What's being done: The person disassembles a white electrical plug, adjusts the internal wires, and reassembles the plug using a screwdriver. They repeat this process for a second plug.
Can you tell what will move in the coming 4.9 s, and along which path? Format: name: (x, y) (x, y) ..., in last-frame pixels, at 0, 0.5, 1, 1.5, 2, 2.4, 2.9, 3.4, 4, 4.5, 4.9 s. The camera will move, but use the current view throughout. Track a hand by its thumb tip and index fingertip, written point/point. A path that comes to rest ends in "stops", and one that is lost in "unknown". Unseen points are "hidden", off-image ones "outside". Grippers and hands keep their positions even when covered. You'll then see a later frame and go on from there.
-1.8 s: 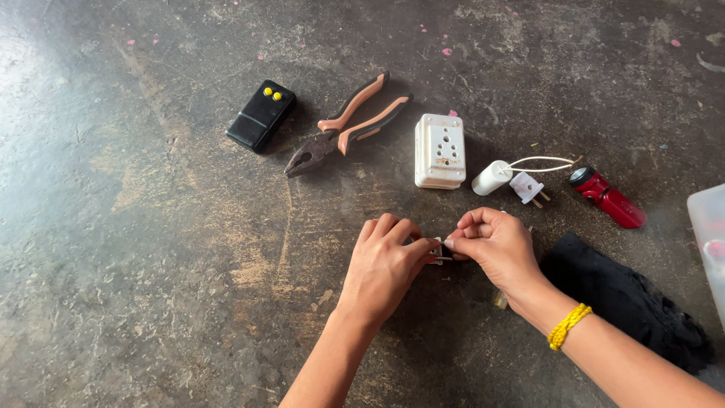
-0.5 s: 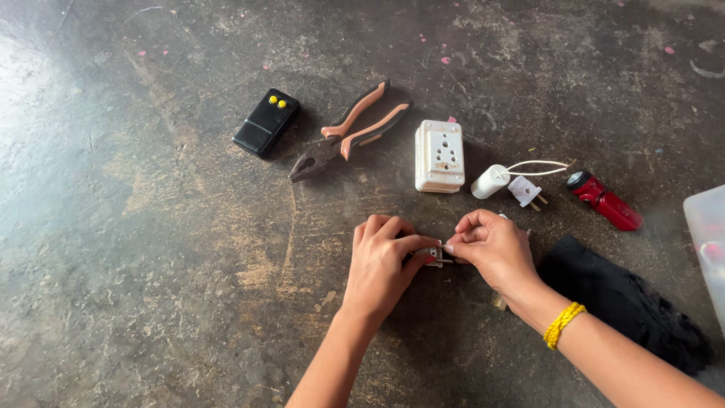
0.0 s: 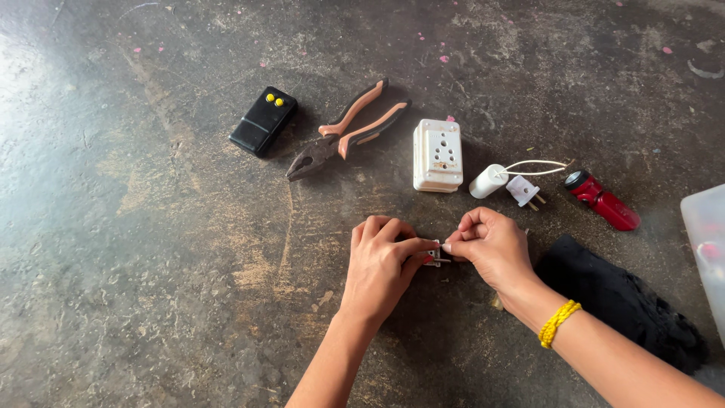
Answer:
right hand: (447, 243)/(458, 235) (446, 246)/(456, 237) (449, 258)/(458, 250) (450, 255)/(461, 250) (449, 255)/(463, 255) (447, 252)/(462, 248) (447, 255)/(453, 250) (449, 243)/(448, 241) stops

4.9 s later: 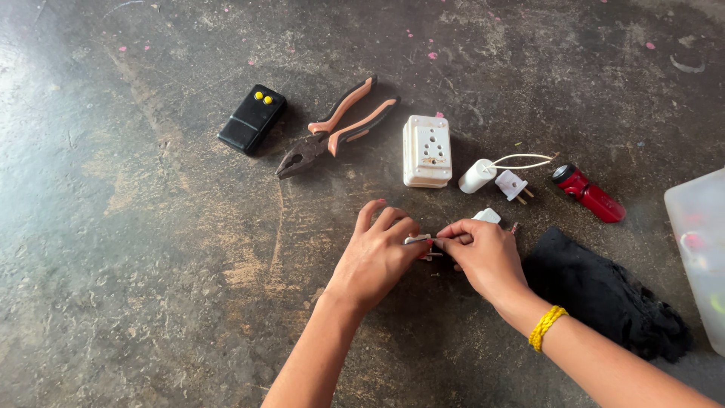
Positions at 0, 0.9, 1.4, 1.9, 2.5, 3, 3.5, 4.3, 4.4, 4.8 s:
white plug cover: (487, 215) (487, 218) (487, 220) (438, 244) (430, 245) (432, 241) (422, 243) (424, 245) (424, 245) (432, 240)
left hand: (417, 254)/(428, 245) (418, 258)/(409, 225) (417, 255)/(428, 224) (439, 250)/(441, 241) (428, 250)/(431, 242) (382, 247)/(381, 237) (398, 241)/(397, 230) (413, 242)/(415, 231) (416, 250)/(421, 232) (420, 264)/(427, 238)
right hand: (439, 239)/(440, 238) (465, 230)/(466, 224) (490, 240)/(490, 210) (453, 257)/(438, 223) (436, 267)/(433, 231) (437, 261)/(436, 225) (429, 264)/(424, 230) (429, 263)/(428, 232) (429, 262)/(429, 232) (429, 255)/(430, 220)

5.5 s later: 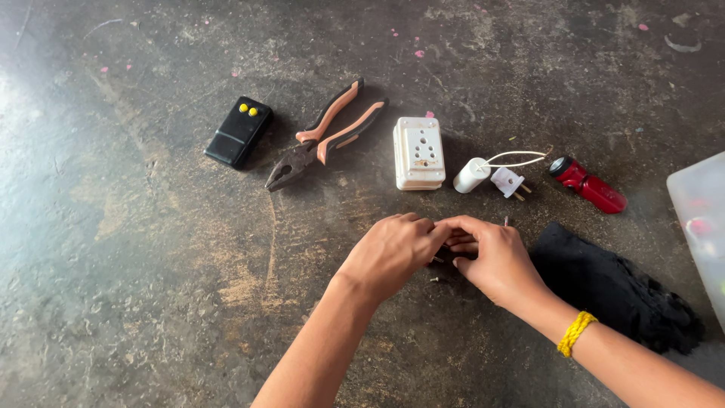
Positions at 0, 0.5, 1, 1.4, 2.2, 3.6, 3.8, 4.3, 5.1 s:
white two-pin plug body with short wires: (436, 241) (438, 234) (441, 238) (437, 267) (431, 251) (421, 248) (419, 248) (418, 257) (430, 275)
white plug cover: (437, 240) (439, 232) (442, 241) (438, 271) (428, 251) (420, 245) (418, 246) (418, 257) (430, 275)
left hand: (422, 244)/(433, 228) (435, 241)/(438, 220) (433, 234)/(424, 220) (422, 260)/(433, 252) (431, 260)/(432, 243) (414, 251)/(417, 248) (416, 256)/(417, 251) (405, 248)/(402, 235) (343, 197)/(351, 199)
right hand: (457, 258)/(441, 226) (467, 233)/(454, 203) (473, 226)/(452, 226) (454, 255)/(442, 252) (447, 259)/(439, 249) (437, 244)/(418, 243) (436, 250)/(418, 245) (426, 259)/(417, 247) (437, 277)/(432, 261)

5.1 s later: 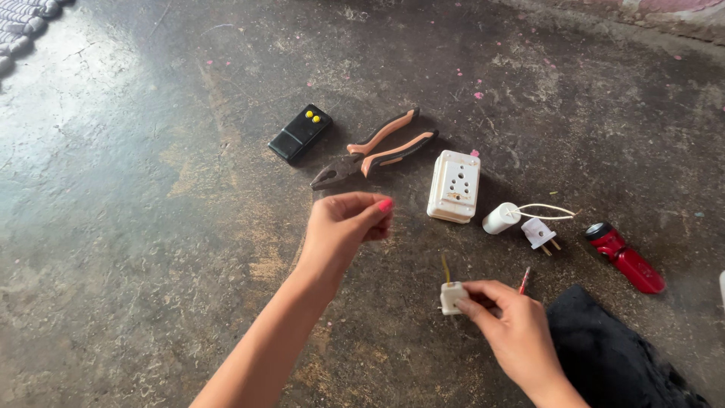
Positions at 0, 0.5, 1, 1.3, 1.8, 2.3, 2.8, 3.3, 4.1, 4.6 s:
white two-pin plug body with short wires: (453, 298) (461, 276) (448, 295) (407, 263) (423, 267) (441, 264) (446, 274) (448, 269) (450, 267) (465, 261)
white plug cover: (453, 298) (461, 274) (448, 292) (408, 265) (424, 270) (441, 267) (447, 277) (449, 271) (451, 269) (466, 264)
red tester screwdriver with clear handle: (523, 284) (523, 284) (523, 284) (523, 284) (523, 284) (523, 284) (523, 284) (523, 284) (522, 313) (548, 293)
small metal screw: (443, 308) (443, 308) (443, 308) (443, 308) (453, 272) (445, 275) (448, 274) (452, 274) hidden hidden
left hand: (385, 202)/(392, 206) (432, 297)/(455, 265) (437, 305)/(447, 280) (408, 265)/(410, 259) (420, 273)/(421, 263) (435, 277)/(437, 263) (440, 278)/(445, 274) (445, 281)/(446, 273) (448, 271)/(449, 266) (464, 267)/(463, 256)
right hand: (460, 301)/(459, 285) (475, 271)/(458, 274) (464, 276)/(456, 284) (452, 291)/(451, 283) (460, 278)/(462, 274) (455, 282)/(455, 279) (462, 277)/(464, 269) (462, 276)/(466, 267) (503, 314)/(529, 301) (547, 302)/(536, 277)

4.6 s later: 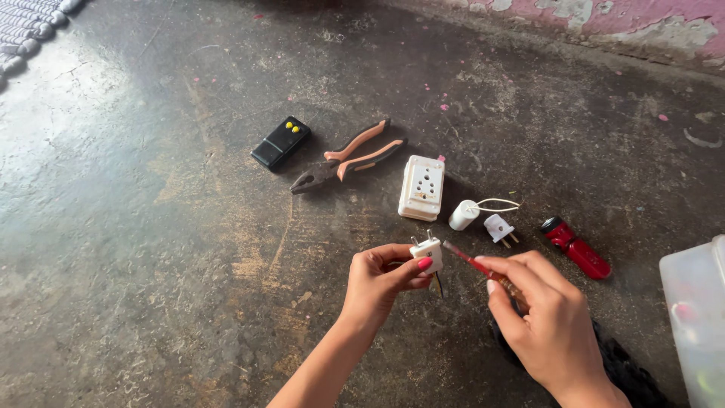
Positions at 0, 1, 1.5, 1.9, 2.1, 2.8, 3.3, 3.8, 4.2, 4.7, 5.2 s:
white two-pin plug body with short wires: (427, 254) (424, 243) (430, 243) (428, 235) (431, 242) (405, 223) (406, 223) (406, 226) (409, 227) (410, 225) (416, 216)
white plug cover: (428, 256) (425, 245) (431, 245) (429, 237) (432, 245) (407, 225) (407, 225) (408, 228) (410, 229) (411, 227) (417, 219)
red tester screwdriver with clear handle: (487, 270) (452, 266) (452, 269) (452, 260) (467, 281) (429, 239) (428, 238) (421, 237) (420, 239) (422, 236) (437, 237)
left hand: (425, 258)/(426, 250) (418, 252)/(420, 243) (425, 255)/(426, 241) (423, 245)/(423, 234) (422, 255)/(420, 236) (403, 226)/(404, 223) (405, 226)/(404, 221) (406, 231)/(406, 226) (406, 230)/(406, 226) (408, 230)/(408, 225) (408, 227)/(407, 217)
right hand: (494, 283)/(484, 262) (471, 279)/(469, 277) (462, 274)/(468, 277) (460, 269)/(464, 273) (466, 264)/(469, 279) (436, 248)/(436, 234) (432, 242)/(433, 235) (430, 244)/(436, 241) (432, 251)/(438, 240) (435, 247)/(437, 240) (453, 238)/(446, 246)

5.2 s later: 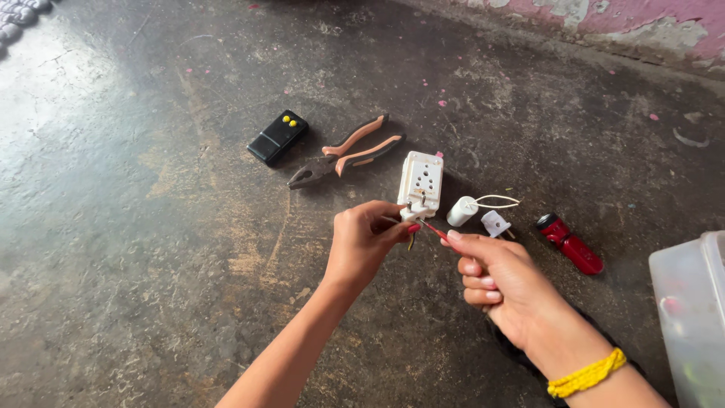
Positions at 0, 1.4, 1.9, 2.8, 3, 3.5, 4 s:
white two-pin plug body with short wires: (416, 213) (405, 218) (404, 219) (406, 221) (406, 222) (405, 225) (411, 216)
white plug cover: (417, 215) (406, 220) (406, 221) (408, 223) (407, 224) (405, 228) (412, 219)
right hand: (454, 235)/(447, 244) (442, 258)/(442, 244) (444, 252)/(448, 237) (451, 241)/(453, 232) (442, 247)/(447, 237) (446, 249)/(454, 250) (445, 251)/(459, 253)

